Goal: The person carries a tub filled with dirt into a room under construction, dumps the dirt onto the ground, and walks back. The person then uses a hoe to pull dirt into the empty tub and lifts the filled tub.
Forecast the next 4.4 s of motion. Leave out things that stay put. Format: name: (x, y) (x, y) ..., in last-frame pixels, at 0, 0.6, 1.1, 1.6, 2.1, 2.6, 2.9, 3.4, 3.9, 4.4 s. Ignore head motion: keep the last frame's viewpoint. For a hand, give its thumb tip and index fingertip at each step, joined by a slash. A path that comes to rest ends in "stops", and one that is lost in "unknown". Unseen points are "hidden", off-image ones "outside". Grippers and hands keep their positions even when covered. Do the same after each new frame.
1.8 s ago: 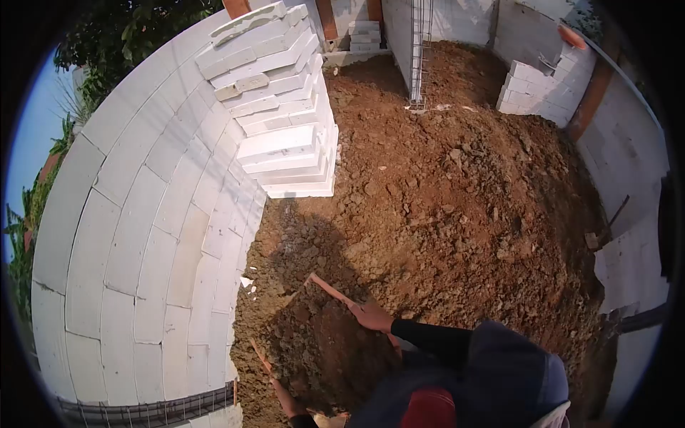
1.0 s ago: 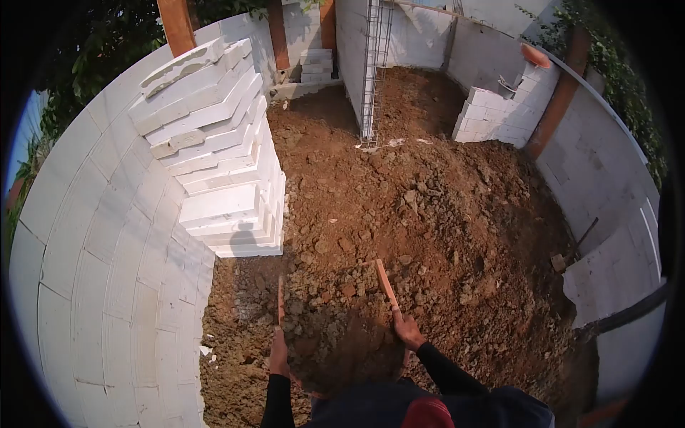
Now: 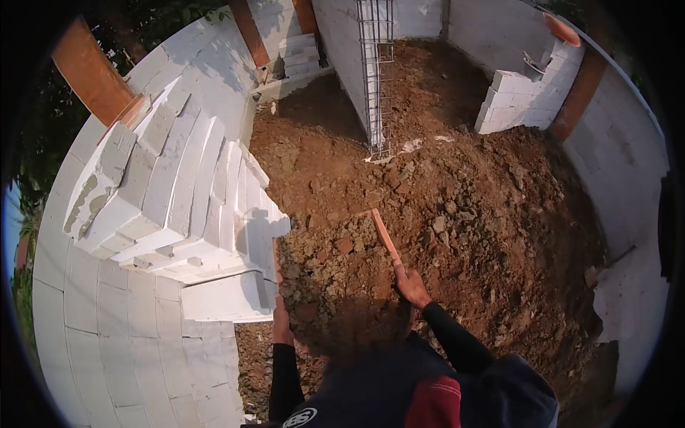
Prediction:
orange plastic tub: (340, 284) (351, 181) (325, 116) (302, 93) (284, 70) (294, 60) (301, 60) (301, 66) (300, 58) (279, 75)
right hand: (396, 268)/(404, 287) (395, 175)/(396, 165) (366, 118)/(369, 121) (327, 78)/(333, 87) (303, 56)/(307, 64) (312, 51)/(315, 56) (320, 54)/(321, 58) (315, 60)/(317, 64) (313, 45)/(319, 47) (331, 52)/(336, 56)

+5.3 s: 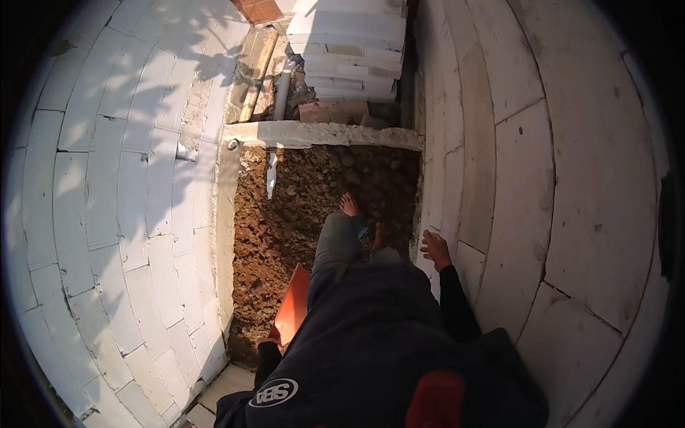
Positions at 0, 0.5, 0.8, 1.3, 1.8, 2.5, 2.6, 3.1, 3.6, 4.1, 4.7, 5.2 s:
orange plastic tub: (292, 305) (268, 242) (259, 217) (295, 255) (347, 273) (266, 203) (267, 197) (283, 159) (291, 197) (300, 235) (259, 311) (262, 375)
left hand: (253, 333)/(265, 326) (229, 266)/(239, 264) (234, 251)/(240, 247) (269, 298)/(274, 295) (348, 323)/(350, 321) (271, 245)/(280, 231) (272, 248)/(282, 235) (432, 259)/(434, 253) (408, 303)/(414, 295) (381, 334)/(387, 332) (402, 353)/(409, 345) (395, 354)/(402, 344)
right hand: (425, 232)/(426, 233) (430, 224)/(432, 231) (426, 202)/(427, 212) (424, 146)/(429, 157) (399, 80)/(407, 88) (292, 171)/(282, 152) (286, 157)/(276, 140) (270, 176)/(275, 156) (283, 200)/(285, 179) (300, 260)/(300, 239) (243, 319)/(242, 300) (256, 386)/(247, 370)

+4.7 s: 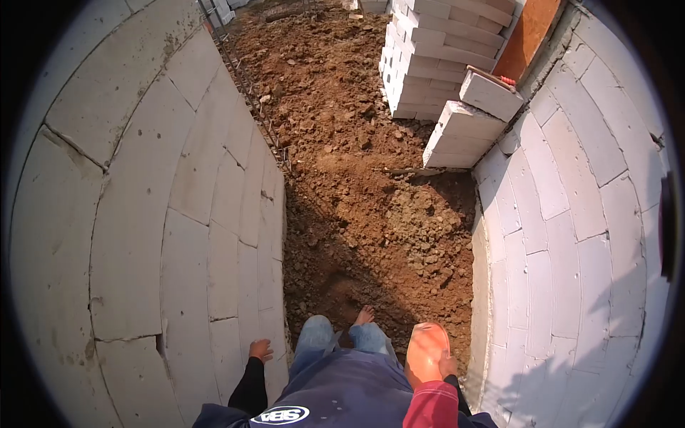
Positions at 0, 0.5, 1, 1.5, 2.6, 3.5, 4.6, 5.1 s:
orange plastic tub: (427, 355) (441, 292) (438, 291) (421, 254) (392, 112) (376, 66) (360, 48) (378, 27)
left hand: (270, 342)/(266, 341) (277, 328)/(275, 332) (266, 178)/(268, 192) (305, 99)/(304, 108) (278, 46)/(278, 49) (280, 26)/(279, 25) outside outside
right hand: (444, 350)/(444, 362) (437, 249)/(449, 266) (427, 224)/(435, 238) (408, 188)/(414, 200) (366, 46)/(372, 52) (358, 14)/(362, 17) (348, 7)/(352, 8) outside

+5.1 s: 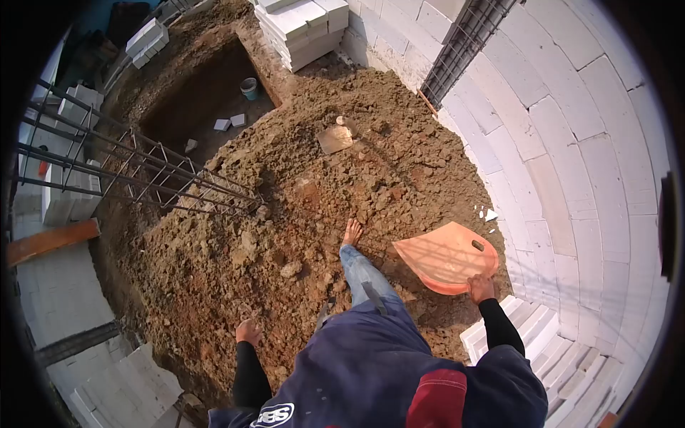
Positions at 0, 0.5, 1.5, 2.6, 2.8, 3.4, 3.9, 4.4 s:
orange plastic tub: (449, 258) (422, 210) stops
wooden-handled hoe: (341, 127) (341, 127) (348, 136) (282, 117) (272, 114) (382, 196) (239, 60) (275, 72)
left hand: (247, 319)/(249, 320) (256, 277)/(257, 277) (289, 135)/(291, 152) (235, 30)/(226, 32) (293, 121)/(287, 125) (391, 169)/(390, 175) (280, 25)/(278, 28) (310, 76)/(302, 80)
right hand: (471, 287)/(471, 277) (403, 213)/(410, 206) (332, 117)/(333, 124) (240, 44)/(243, 38) (298, 123)/(301, 117) (452, 229)/(453, 214) (321, 98)/(324, 88) (312, 84)/(315, 83)

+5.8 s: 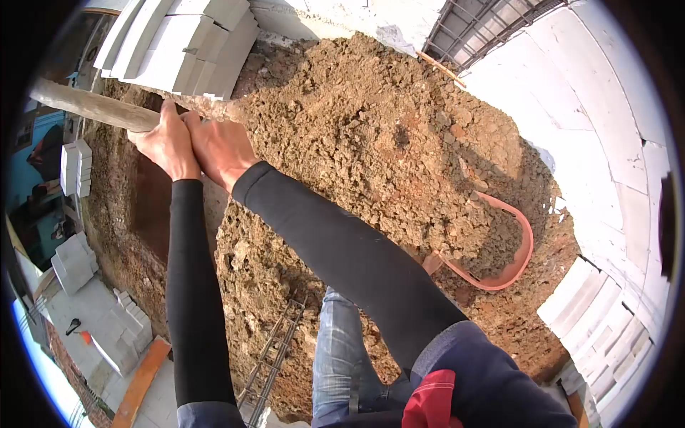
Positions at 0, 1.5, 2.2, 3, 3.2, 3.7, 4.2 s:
wooden-handled hoe: (102, 109) (109, 246) (471, 295) (306, 305) (276, 303) (329, 314) (409, 317)
left hand: (192, 101)/(179, 110) (167, 232)/(164, 236) (482, 290)/(481, 293) (113, 322)/(112, 322) (283, 304)/(281, 304) (308, 294)/(309, 293) (424, 317)/(423, 317)
right hand: (207, 140)/(210, 130) (198, 257)/(196, 250) (534, 373)/(540, 357) (139, 333)/(136, 322) (310, 333)/(308, 327) (397, 367)/(397, 355) (504, 375)/(508, 364)

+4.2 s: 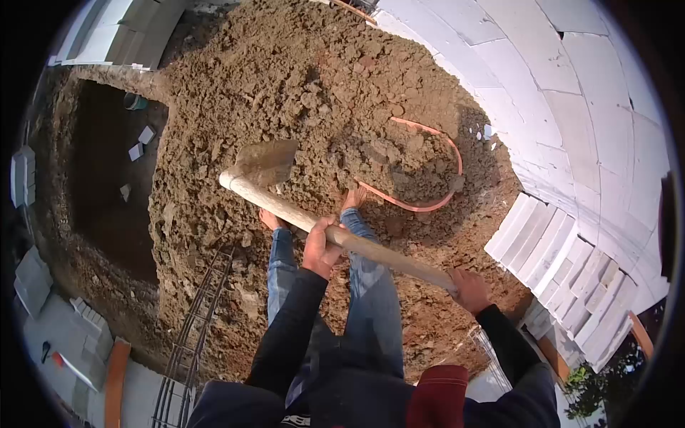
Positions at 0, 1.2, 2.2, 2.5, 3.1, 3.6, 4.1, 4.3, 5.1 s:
orange plastic tub: (412, 165) (412, 165) (412, 165) (412, 165) (412, 165) (412, 165) (412, 165) (416, 170) (375, 184)
wooden-handled hoe: (321, 228) (251, 211) (201, 221) (198, 221) (196, 227) (263, 215) stops
left hand: (332, 217)/(331, 219) (257, 200)/(258, 203) (216, 256)/(214, 261) (211, 262)/(206, 266) (207, 279)/(203, 279) (230, 276)/(207, 255) (387, 214)/(379, 220) (377, 204)/(381, 219) (345, 169)/(347, 178)
right hand: (452, 289)/(453, 273) (297, 224)/(296, 216) (254, 309)/(261, 272) (390, 307)/(398, 306) (394, 310)/(395, 304) (416, 290)/(415, 287) (474, 173)/(471, 172) (460, 141)/(460, 139) (437, 177)/(433, 184)

